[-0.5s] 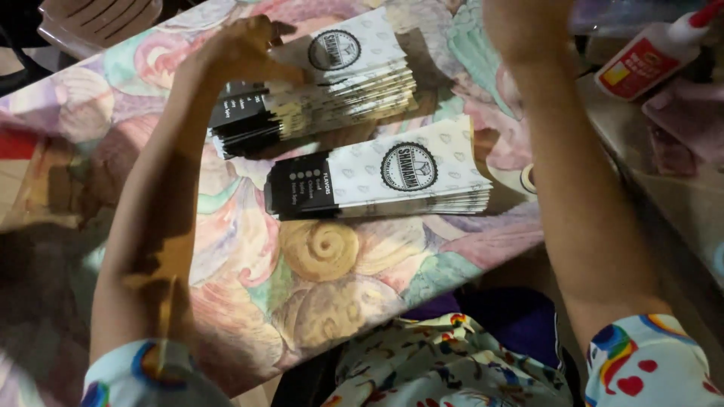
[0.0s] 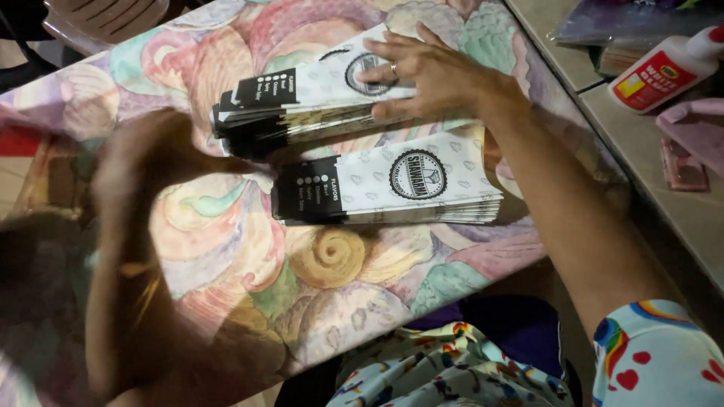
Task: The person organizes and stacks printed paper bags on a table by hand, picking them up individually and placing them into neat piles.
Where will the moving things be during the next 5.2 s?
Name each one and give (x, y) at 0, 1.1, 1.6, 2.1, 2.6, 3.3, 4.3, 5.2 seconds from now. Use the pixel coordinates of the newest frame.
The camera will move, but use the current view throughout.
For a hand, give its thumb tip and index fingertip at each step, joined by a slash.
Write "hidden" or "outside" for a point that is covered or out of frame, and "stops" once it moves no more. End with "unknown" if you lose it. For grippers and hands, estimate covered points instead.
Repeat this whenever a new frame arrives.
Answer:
tall stack of printed paper bags: (322, 93) (336, 92) (341, 82) (346, 76) (357, 76) (325, 114) stops
left hand: (278, 155)/(231, 97) (308, 155)/(301, 46) (313, 147)/(306, 43) (278, 84)/(310, 42) (324, 142)/(312, 31) (337, 139)/(313, 30) (258, 204)/(222, 162) (342, 232)/(365, 131)
right hand: (377, 109)/(360, 74) (383, 135)/(328, 40) (384, 128)/(323, 40) (388, 119)/(330, 28) (432, 123)/(413, 29) (506, 182)/(495, 137) (506, 223)/(495, 186) (440, 238)/(381, 145)

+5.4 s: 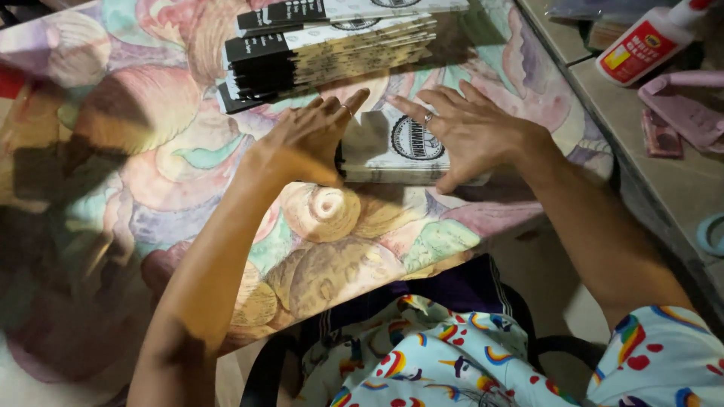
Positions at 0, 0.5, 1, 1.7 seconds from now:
left hand: (341, 191)/(364, 87) (357, 198)/(353, 89) (376, 159)/(370, 111) (333, 161)/(305, 107)
right hand: (434, 197)/(391, 98) (436, 191)/(400, 90) (393, 162)/(390, 111) (428, 163)/(449, 104)

